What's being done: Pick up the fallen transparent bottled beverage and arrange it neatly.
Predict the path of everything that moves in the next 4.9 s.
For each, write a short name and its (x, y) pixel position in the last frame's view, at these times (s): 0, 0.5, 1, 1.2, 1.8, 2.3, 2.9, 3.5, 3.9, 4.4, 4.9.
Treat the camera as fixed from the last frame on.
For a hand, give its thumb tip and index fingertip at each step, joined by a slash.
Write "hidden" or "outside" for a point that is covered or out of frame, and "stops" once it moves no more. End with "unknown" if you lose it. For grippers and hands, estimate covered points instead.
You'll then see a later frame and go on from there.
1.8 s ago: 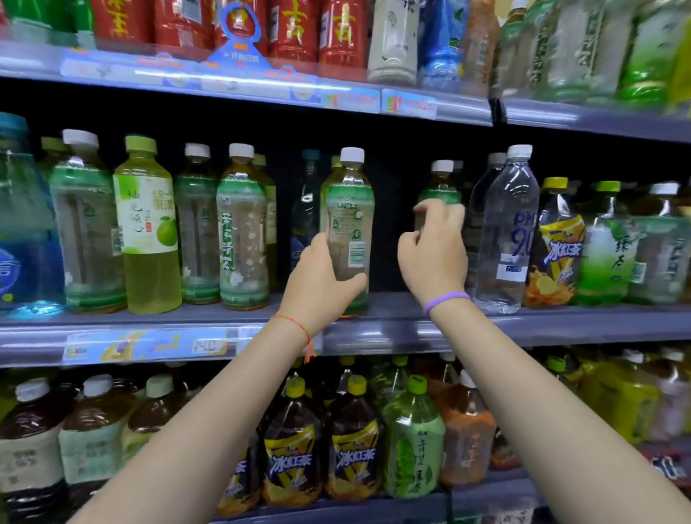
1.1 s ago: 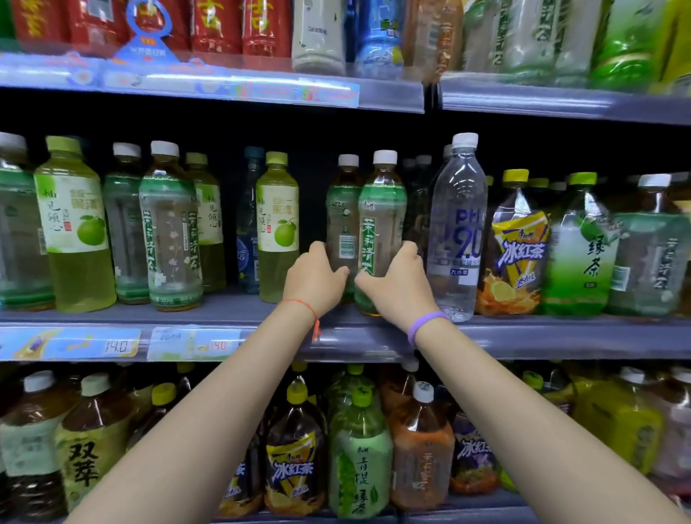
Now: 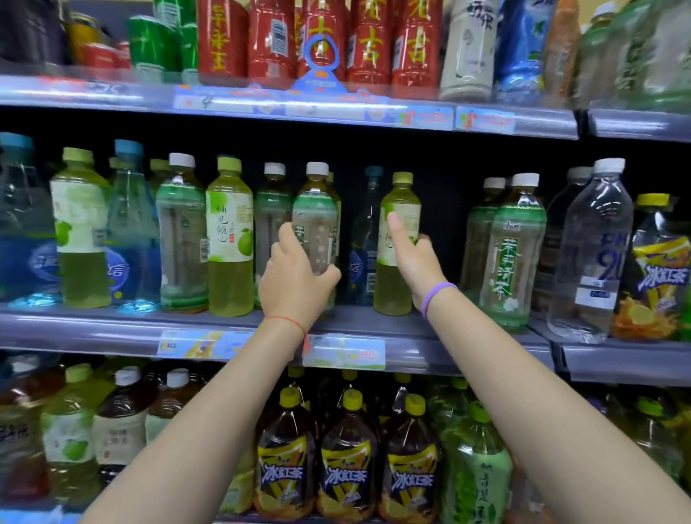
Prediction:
white-capped jasmine tea bottle: (314, 238) (378, 246) (455, 249) (464, 250) (469, 248) (469, 248) (469, 248) (469, 248) (469, 248) (469, 248) (455, 248)
white-capped jasmine tea bottle: (273, 234) (273, 234) (273, 234) (273, 234) (273, 234) (286, 236) (295, 235) (348, 244) (400, 243) (419, 241) (422, 244)
yellow-green pomelo drink bottle: (397, 243) (397, 243) (397, 243) (397, 243) (381, 242) (374, 242) (376, 242) (354, 240) (339, 238) stops
left hand: (333, 263)/(290, 223) (385, 274)/(362, 239) (445, 281)/(444, 270) (446, 289)/(449, 279) (317, 273)/(278, 231) (307, 264)/(261, 233) (314, 268)/(269, 241) (364, 272)/(342, 262) (410, 278)/(387, 257) (415, 291)/(401, 262) (413, 299)/(413, 272)
right hand: (389, 215)/(397, 235) (409, 217)/(392, 241) (442, 255)/(486, 218) (457, 260)/(493, 211) (369, 272)/(393, 255) (356, 274)/(380, 260) (361, 276)/(384, 263) (373, 277)/(356, 269) (432, 247)/(426, 227) (465, 262)/(456, 229) (448, 274)/(452, 244)

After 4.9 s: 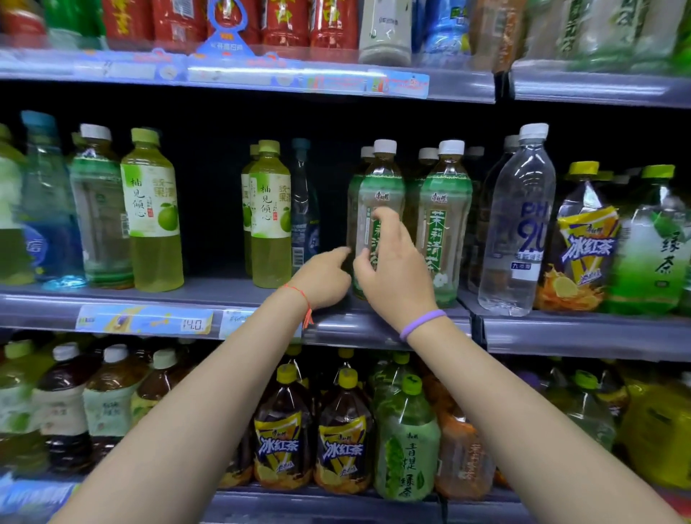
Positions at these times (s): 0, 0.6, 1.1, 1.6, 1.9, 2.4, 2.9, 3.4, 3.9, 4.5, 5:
white-capped jasmine tea bottle: (100, 207) (100, 207) (100, 207) (97, 204) (114, 204) (155, 209) (192, 211) (257, 217) (335, 221) (345, 219) (345, 219)
yellow-green pomelo drink bottle: (270, 214) (270, 214) (270, 214) (270, 214) (270, 214) (270, 214) (270, 214) (270, 214) (270, 214) (267, 216) (224, 214)
yellow-green pomelo drink bottle: (152, 211) (152, 211) (152, 211) (162, 210) (195, 210) (215, 209) stops
left hand: (344, 274)/(350, 248) (379, 264)/(370, 257) (197, 243)/(157, 193) (106, 240)/(71, 193) (114, 239)/(84, 193) (129, 250)/(134, 216) (130, 250)/(141, 222) (216, 259)/(235, 227) (289, 270)/(314, 250) (223, 253)/(211, 222) (206, 222)/(195, 208)
right hand: (366, 247)/(372, 217) (395, 267)/(384, 261) (265, 259)/(255, 254) (124, 243)/(185, 226) (166, 243)/(208, 243) (115, 218)/(172, 222) (155, 232)/(204, 219) (221, 241)/(263, 234) (312, 224)/(364, 174) (253, 237)/(286, 217) (202, 245)/(225, 235)

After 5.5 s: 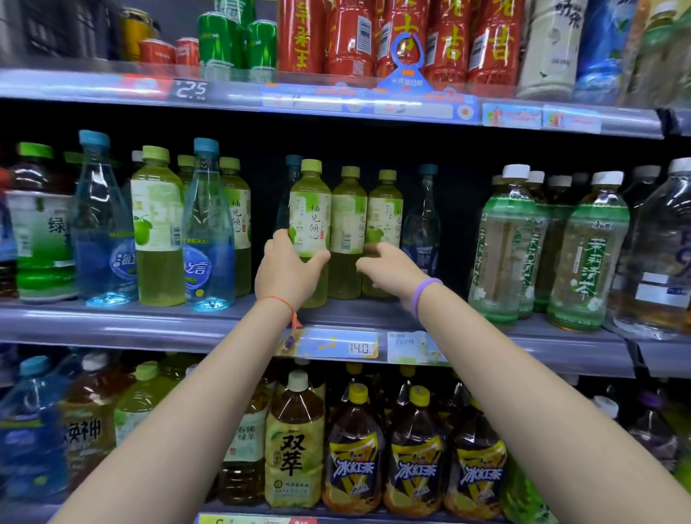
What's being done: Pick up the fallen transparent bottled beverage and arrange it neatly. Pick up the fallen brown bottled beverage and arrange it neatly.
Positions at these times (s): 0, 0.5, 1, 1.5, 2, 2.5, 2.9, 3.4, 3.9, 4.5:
yellow-green pomelo drink bottle: (309, 233) (301, 230) (301, 233) (298, 227) (294, 229) (294, 229) (294, 229) (294, 229) (294, 229) hidden
yellow-green pomelo drink bottle: (382, 232) (382, 232) (382, 232) (382, 232) (380, 232) (370, 233) (362, 236) stops
yellow-green pomelo drink bottle: (347, 232) (344, 231) (372, 237) (340, 237) (331, 236) (328, 236) (321, 235) (321, 235) (319, 234) (326, 235)
left hand: (325, 248)/(291, 236) (312, 249)/(285, 239) (310, 250)/(290, 240) (321, 241)/(276, 221) (354, 260)/(276, 210) (346, 257)/(275, 210) (359, 246)/(281, 210) (357, 252)/(282, 213) (354, 249)/(279, 215) (341, 239)/(321, 237)
right hand: (359, 262)/(362, 244) (324, 246)/(341, 260) (351, 254)/(366, 252) (348, 281)/(349, 266) (364, 254)/(375, 258) (355, 256)/(369, 258) (409, 252)/(433, 223) (396, 247)/(434, 242) (410, 243)/(445, 180) (347, 248)/(382, 198)

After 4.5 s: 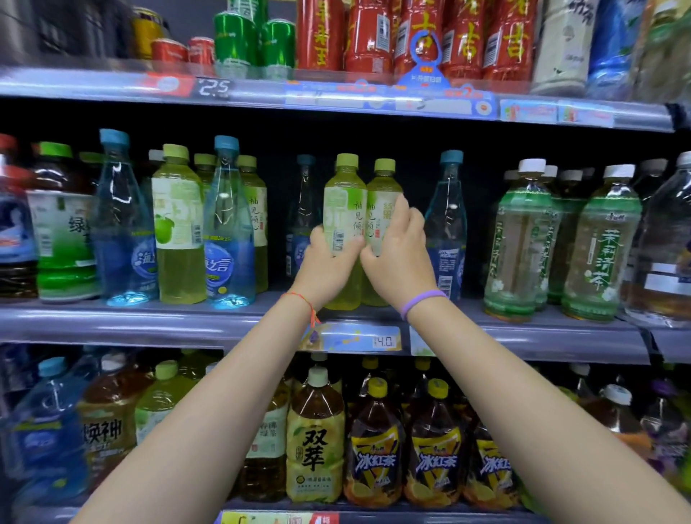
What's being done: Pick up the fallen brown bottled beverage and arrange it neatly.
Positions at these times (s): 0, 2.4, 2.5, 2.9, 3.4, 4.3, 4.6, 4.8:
yellow-green pomelo drink bottle: (178, 225) (178, 225) (178, 225) (178, 225) (178, 225) (178, 225) (176, 221) (219, 224)
blue transparent drink bottle: (303, 221) hidden (304, 222) (306, 226) (363, 229) (408, 230) stops
blue transparent drink bottle: (228, 224) (228, 224) (228, 224) (228, 224) (406, 233) (449, 235) stops
right hand: (367, 244)/(401, 194) (313, 274)/(313, 261) (309, 270)/(309, 267) (316, 242)/(326, 244) (376, 237)/(399, 198) (335, 263)/(331, 257) (240, 251)/(256, 232) (192, 238)/(231, 230)

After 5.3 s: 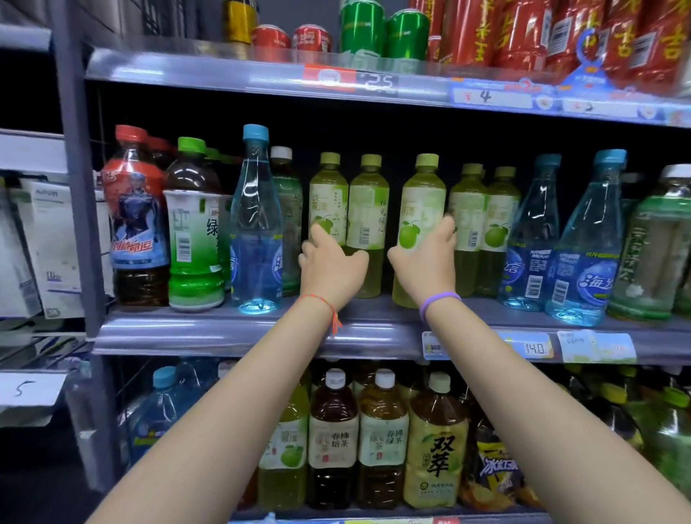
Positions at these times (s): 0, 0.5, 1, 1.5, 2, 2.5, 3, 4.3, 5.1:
white-capped jasmine tea bottle: (284, 220) (284, 220) (284, 220) (286, 218) (327, 227) (487, 187) outside outside outside
yellow-green pomelo drink bottle: (327, 221) (361, 223) stops
yellow-green pomelo drink bottle: (367, 226) (383, 226) stops
left hand: (355, 252)/(313, 223) (376, 259)/(348, 239) (309, 230)/(303, 193) (276, 259)/(259, 206) (303, 256)/(299, 220) (446, 234)/(439, 213) (667, 281)/(655, 255) (678, 297)/(632, 251) (673, 284)/(669, 286)
right hand: (396, 250)/(439, 222) (403, 238)/(438, 227) (360, 229)/(363, 213) (276, 264)/(294, 243) (309, 261)/(328, 244) (443, 239)/(460, 222) outside outside outside

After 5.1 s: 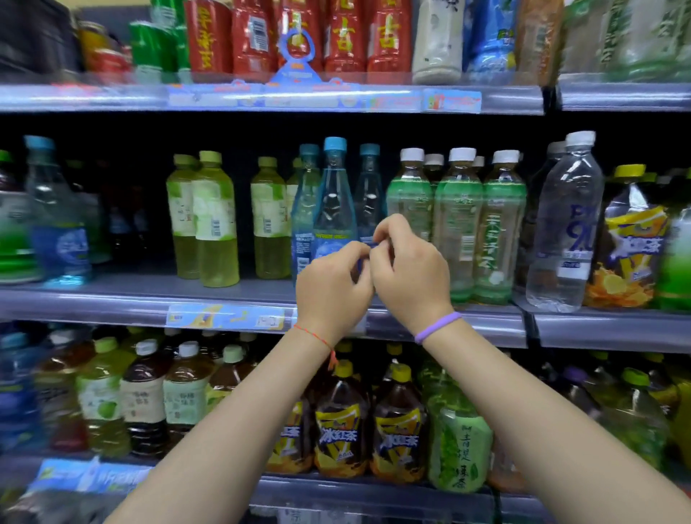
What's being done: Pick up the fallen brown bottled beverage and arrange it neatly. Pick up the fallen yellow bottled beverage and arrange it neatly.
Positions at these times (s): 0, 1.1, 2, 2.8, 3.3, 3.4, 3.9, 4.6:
yellow-green pomelo drink bottle: (215, 219) (202, 215) (191, 215) (212, 217) (192, 218) (177, 218) (116, 215) (116, 215)
yellow-green pomelo drink bottle: (186, 217) (186, 217) (186, 217) (188, 215) (160, 216) (143, 216) (70, 213) (64, 215)
blue transparent drink bottle: (55, 213) (78, 214) (210, 217) (274, 219) stops
left hand: (366, 259)/(369, 261) (102, 248)/(61, 218) (205, 261)/(205, 240) (191, 244)/(178, 227) (155, 234)/(164, 232) (144, 234)/(146, 233) (104, 242)/(60, 206) (131, 235)/(137, 219)
right hand: (387, 243)/(382, 240) (161, 218)/(188, 190) (188, 226)/(228, 207) (201, 247)/(229, 231) (162, 254)/(203, 239) (149, 256)/(186, 240) (141, 245)/(154, 237) (181, 219)/(185, 230)

